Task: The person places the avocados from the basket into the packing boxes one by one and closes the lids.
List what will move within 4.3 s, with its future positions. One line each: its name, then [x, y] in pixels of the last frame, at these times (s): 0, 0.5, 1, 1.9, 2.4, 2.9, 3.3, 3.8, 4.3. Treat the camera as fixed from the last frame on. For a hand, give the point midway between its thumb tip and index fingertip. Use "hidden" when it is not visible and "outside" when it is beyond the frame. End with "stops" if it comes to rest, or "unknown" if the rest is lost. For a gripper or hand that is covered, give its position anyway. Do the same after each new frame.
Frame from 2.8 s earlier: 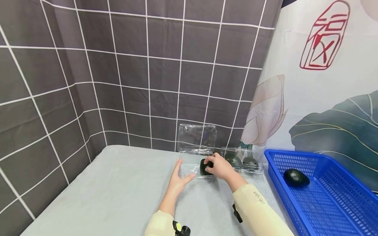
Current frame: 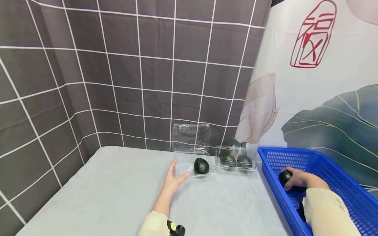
dark green avocado: hidden hidden [288, 156] [273, 142] [258, 138] [243, 140] [232, 142] [219, 144] [202, 149]

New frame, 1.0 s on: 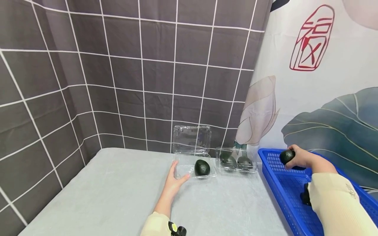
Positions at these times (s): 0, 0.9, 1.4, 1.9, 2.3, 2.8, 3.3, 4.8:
dark green avocado: [288, 157] [273, 143] [259, 139] [244, 141] [232, 143] [220, 146] [203, 150] [185, 167]
right hand: [291, 159] [275, 145] [259, 141] [246, 143] [236, 144] [222, 146] [205, 151] [186, 168]

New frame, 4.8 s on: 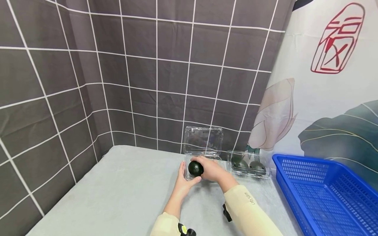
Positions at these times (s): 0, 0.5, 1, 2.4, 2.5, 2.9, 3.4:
left hand: [193, 170] [193, 171] [192, 170] [187, 131] [189, 132] [190, 169] unknown
right hand: [196, 170] [196, 169] [205, 163] [229, 182] stops

